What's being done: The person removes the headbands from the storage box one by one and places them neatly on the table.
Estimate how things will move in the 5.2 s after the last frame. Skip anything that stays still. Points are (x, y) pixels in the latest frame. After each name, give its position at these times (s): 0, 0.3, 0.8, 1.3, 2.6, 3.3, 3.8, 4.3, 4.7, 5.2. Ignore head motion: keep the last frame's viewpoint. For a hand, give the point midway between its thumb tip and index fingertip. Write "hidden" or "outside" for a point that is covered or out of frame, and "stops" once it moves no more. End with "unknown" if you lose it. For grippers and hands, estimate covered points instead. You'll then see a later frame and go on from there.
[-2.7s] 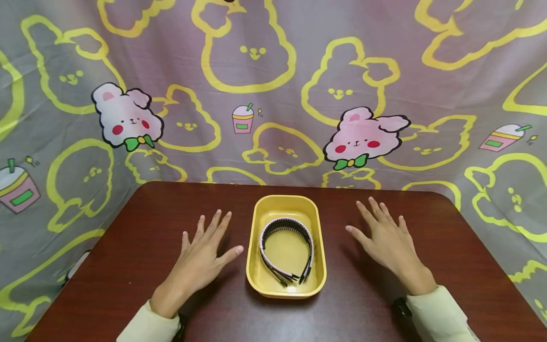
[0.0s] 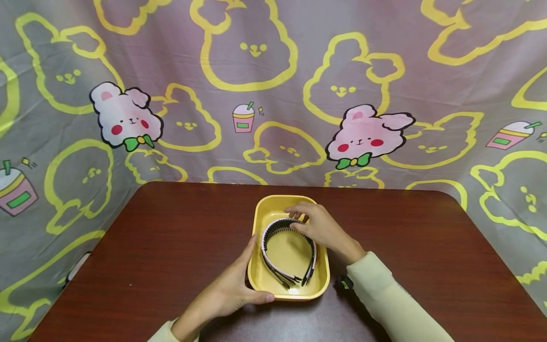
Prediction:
pale pink toothed headband: (289, 247) (289, 247) (288, 247) (289, 246) (288, 244) (297, 230) (311, 217) (326, 206) (336, 203) (340, 203)
right hand: (286, 219) (287, 219) (288, 221) (288, 221) (287, 218) (297, 204) (311, 194) (328, 184) (338, 181) (344, 182)

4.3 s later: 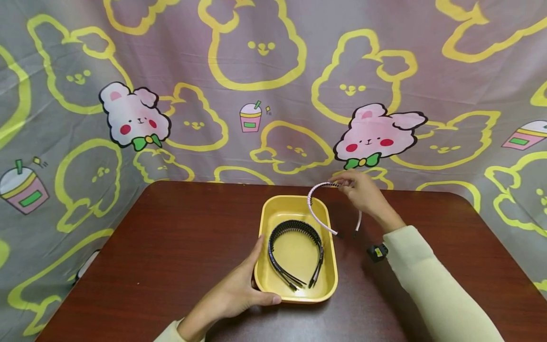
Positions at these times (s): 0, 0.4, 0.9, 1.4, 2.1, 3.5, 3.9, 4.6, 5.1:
pale pink toothed headband: (334, 207) (344, 204) (348, 203) (349, 202) (344, 204) stops
right hand: (336, 184) (346, 182) (352, 182) (355, 182) (348, 185) (346, 190) (348, 190) (353, 186) (352, 186)

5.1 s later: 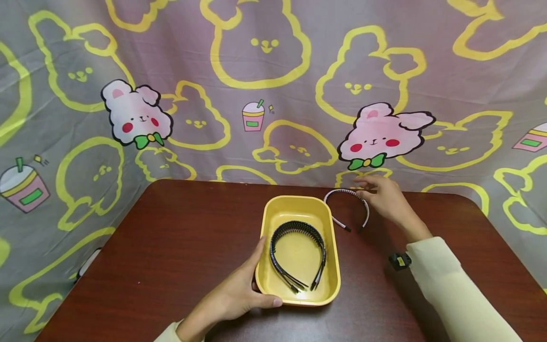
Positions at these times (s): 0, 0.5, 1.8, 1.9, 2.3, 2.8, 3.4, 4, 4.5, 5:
right hand: (356, 187) (347, 193) (311, 216) (308, 217) (301, 220) (298, 222) stops

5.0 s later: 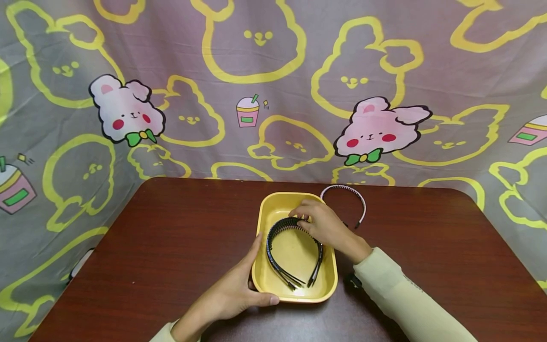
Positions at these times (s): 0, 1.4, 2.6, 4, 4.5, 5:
black headband with blue decoration: (295, 247) (302, 234) (346, 231) (363, 243) (361, 249) (357, 252)
right hand: (294, 221) (305, 205) (350, 202) (370, 216) (364, 222) (360, 225)

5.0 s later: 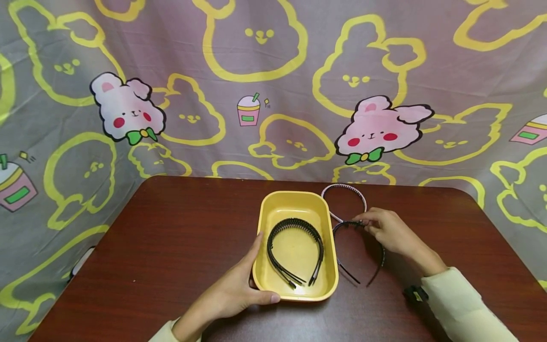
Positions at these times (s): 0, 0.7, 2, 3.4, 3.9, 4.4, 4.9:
right hand: (361, 224) (359, 227) (358, 229) (360, 216) (352, 212) (333, 212) (318, 213)

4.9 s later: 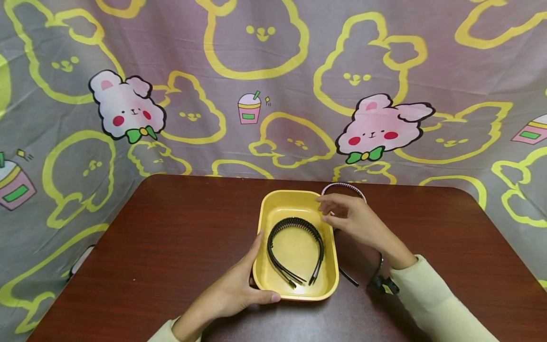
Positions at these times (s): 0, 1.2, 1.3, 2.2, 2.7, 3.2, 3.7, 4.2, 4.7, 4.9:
right hand: (319, 211) (298, 217) (297, 217) stops

